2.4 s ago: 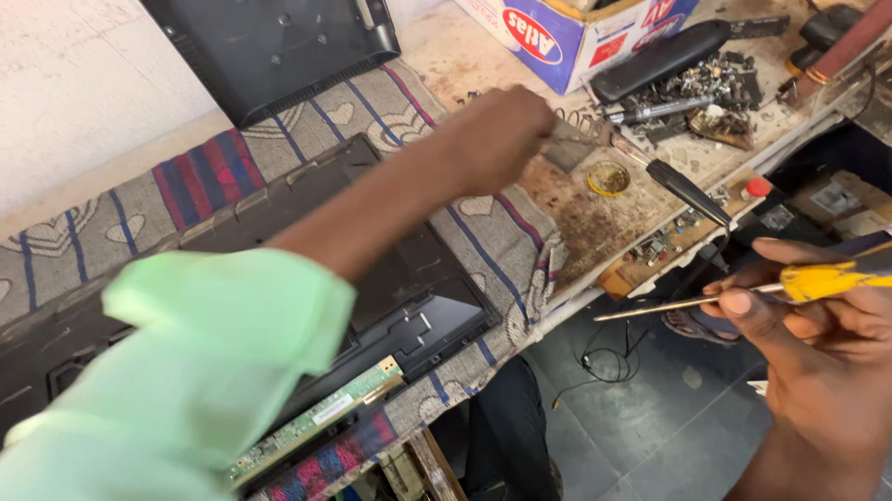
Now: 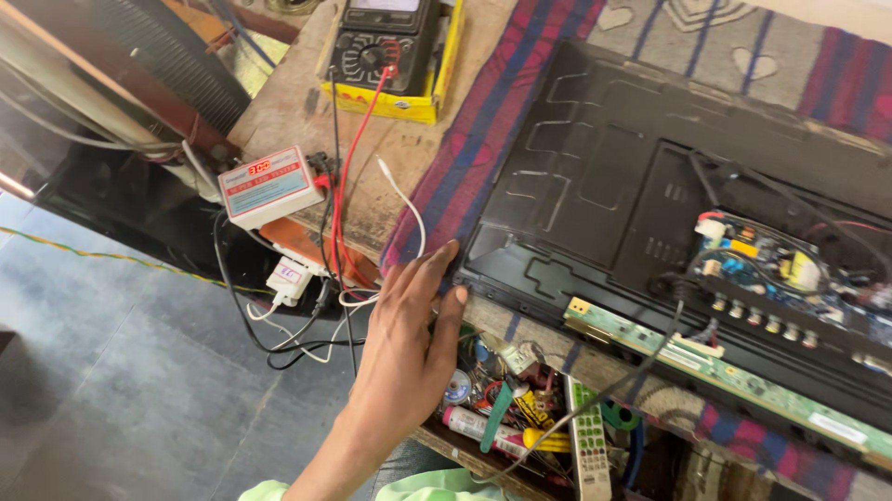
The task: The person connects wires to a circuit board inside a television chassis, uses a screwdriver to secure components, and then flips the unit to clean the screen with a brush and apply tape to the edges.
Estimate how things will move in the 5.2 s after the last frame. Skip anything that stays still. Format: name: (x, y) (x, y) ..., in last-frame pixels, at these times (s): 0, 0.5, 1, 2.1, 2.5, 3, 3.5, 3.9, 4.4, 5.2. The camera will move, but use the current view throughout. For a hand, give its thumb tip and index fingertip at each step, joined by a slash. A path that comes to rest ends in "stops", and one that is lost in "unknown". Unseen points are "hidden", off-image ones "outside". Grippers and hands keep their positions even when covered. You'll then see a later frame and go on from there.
long black bezel strip: (683, 381) (683, 381) (683, 381) outside (770, 475) (767, 473) (725, 500) outside outside (770, 48)
left hand: (457, 297)/(448, 245) (460, 267)/(457, 235) (473, 242)/(449, 202) (509, 199)/(499, 192) (520, 185)/(517, 171) (507, 227)/(505, 214) (507, 296)/(513, 287) (569, 359)/(575, 346) (778, 495)/outside outside

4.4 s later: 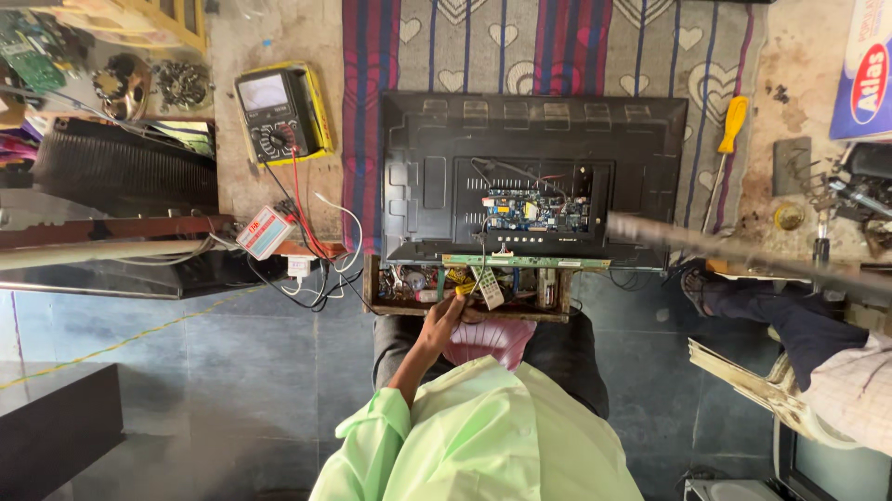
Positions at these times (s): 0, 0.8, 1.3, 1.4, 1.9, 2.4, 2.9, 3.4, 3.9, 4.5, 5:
long black bezel strip: (760, 255) outside hidden hidden hidden hidden hidden hidden hidden hidden hidden
left hand: (460, 297)/(466, 298) (450, 312)/(451, 303) (448, 303)/(446, 304) (449, 295)/(446, 300) (431, 269)/(423, 245) (435, 274)/(432, 246) (439, 267)/(431, 249) (437, 266)/(435, 246) (436, 264)/(438, 254) stops
right hand: (816, 272)/(830, 273) outside (657, 167)/(648, 183) (606, 240)/(600, 248) (576, 264)/(576, 254) (573, 256)/(574, 257) (574, 260)/(574, 261) (572, 262)/(574, 263) stops

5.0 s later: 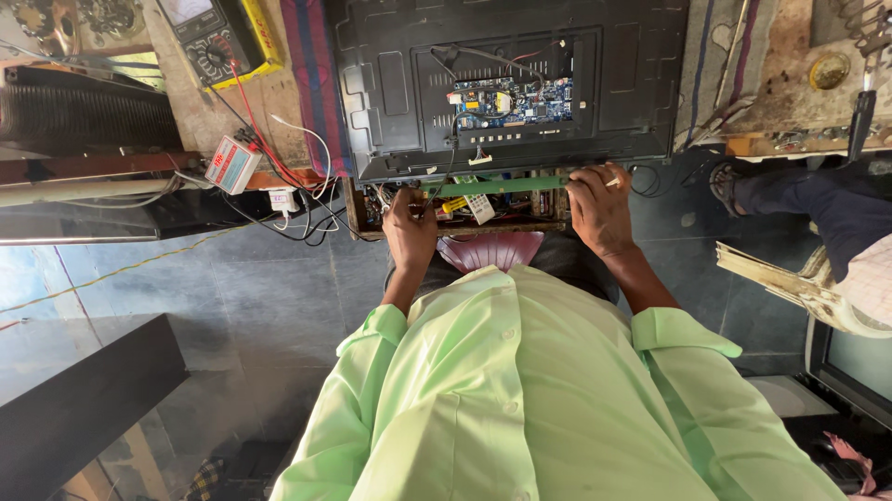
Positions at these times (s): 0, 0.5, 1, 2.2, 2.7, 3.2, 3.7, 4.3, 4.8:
flat-screen television: (509, 81) (509, 81) (509, 81) (501, 84) (507, 83) (532, 78) (511, 84) (452, 136) (592, 95)
long green circuit board: (499, 185) (501, 184) hidden hidden hidden hidden (472, 236) (434, 284) (566, 261)
left hand: (427, 208)/(421, 198) (427, 205)/(422, 198) (432, 207)/(423, 200) (395, 112)/(341, 112) (392, 109)/(335, 112) (365, 103)/(341, 116) (353, 113)/(360, 114) (358, 154)/(358, 140) (511, 116)/(521, 101)
right hand: (568, 190)/(568, 188) (571, 193)/(571, 189) (648, 161)/(650, 154) (648, 69)/(668, 91) (663, 70)/(670, 78) (701, 40)/(695, 33) outside (101, 134)/(148, 93) (407, 65)/(491, 64)

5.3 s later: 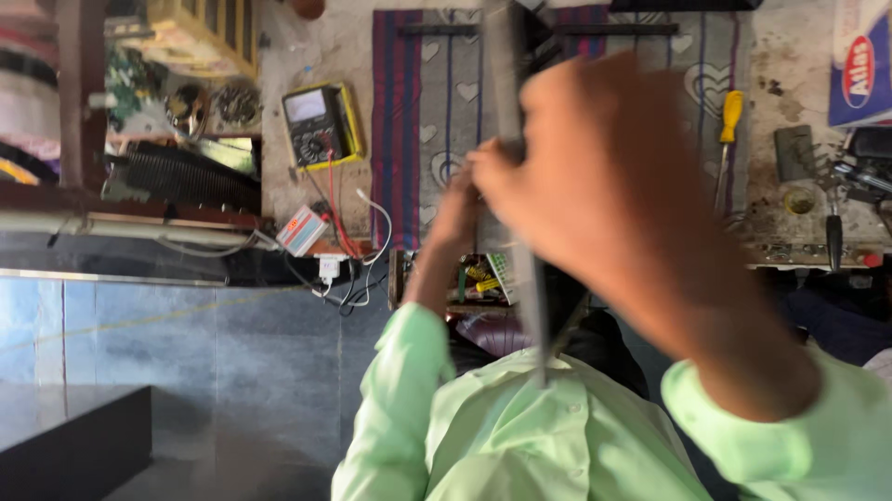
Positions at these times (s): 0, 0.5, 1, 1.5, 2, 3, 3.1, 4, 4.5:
flat-screen television: (519, 181) (458, 159) (459, 170) (498, 155) (551, 126) (491, 132) stops
long green circuit board: (548, 300) (506, 283) (471, 269) (497, 262) hidden hidden hidden hidden hidden
red plastic chair: (488, 334) (488, 334) (488, 334) (488, 334) (488, 334) (488, 334) (488, 334) (411, 474) (361, 451)
left hand: (477, 170)/(493, 167) (263, 155)/(327, 136) (343, 175)/(329, 147) (366, 160)/(349, 143) (408, 114)/(399, 103) (413, 340)/(393, 340) (443, 396)/(410, 400) (400, 495)/outside (345, 405)/(330, 396)
right hand: (498, 150)/(540, 158) (373, 197)/(408, 200) (616, 181)/(610, 183) (643, 185)/(637, 185) (687, 162)/(682, 164) (648, 276)/(637, 289) (631, 291)/(621, 299) (537, 264)/(535, 255) (475, 249)/(474, 228)

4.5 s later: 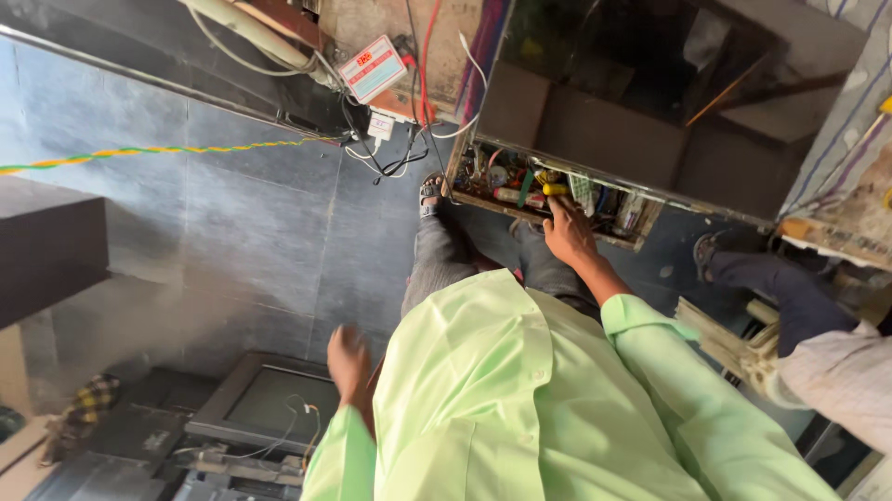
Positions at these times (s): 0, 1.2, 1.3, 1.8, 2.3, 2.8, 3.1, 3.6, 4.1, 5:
red-handled paintbrush: hidden hidden (535, 195) (575, 210) (655, 265) (666, 140) (570, 138) (537, 244) (545, 247) (664, 200)
left hand: (366, 338)/(351, 323) (455, 159)/(458, 159) (456, 167)/(460, 162) (484, 183)/(482, 176) (484, 175)/(490, 184) (477, 168)/(497, 186) (461, 148)/(489, 160) (456, 146)/(495, 161) (457, 143)/(493, 162) (467, 133)/(500, 158)
right hand: (545, 219)/(551, 197) (547, 207)/(550, 171) (545, 205)/(549, 172) (596, 226)/(585, 228) (686, 263)/(675, 258) (697, 124)/(691, 137) (570, 172)/(567, 154) (556, 234)/(546, 220) (556, 257)/(558, 232) (670, 215)/(678, 207)

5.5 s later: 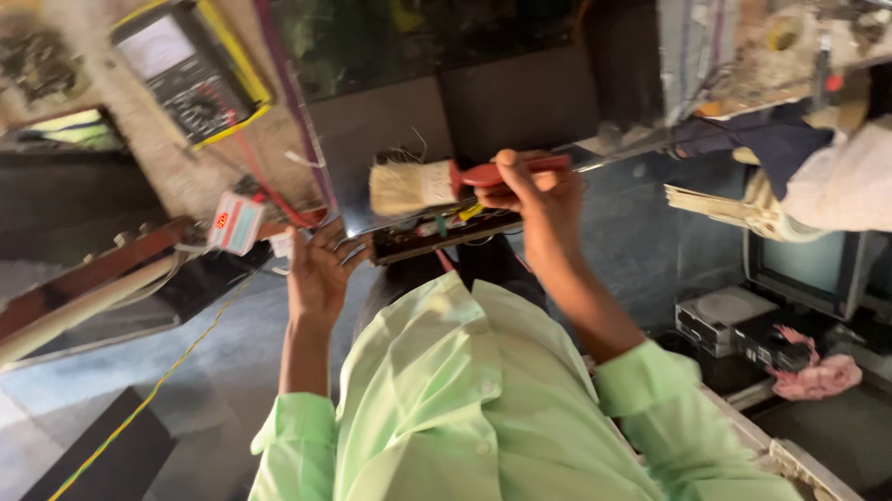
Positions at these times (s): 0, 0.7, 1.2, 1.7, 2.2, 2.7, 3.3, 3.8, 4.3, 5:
red-handled paintbrush: (467, 178) (582, 157) (625, 123) (676, 115) (730, 115) (487, 200) (468, 205) (480, 190) (389, 129) (429, 261)
left hand: (291, 229)/(345, 218) (297, 223)/(351, 221) (295, 229)/(346, 227) (298, 222)/(346, 222) (296, 220)/(345, 221) (294, 215)/(343, 218) (295, 206)/(346, 206) (297, 203)/(342, 208) (296, 209)/(342, 209) (269, 190)/(326, 180)
right hand: (515, 166)/(508, 166) (641, 149)/(629, 153) (685, 113)/(680, 121) (734, 110)/(729, 114) (759, 100)/(760, 103) (498, 203)/(502, 204) (486, 232)/(480, 220) (481, 197)/(476, 181) (405, 180)/(394, 170) (470, 246)/(461, 240)

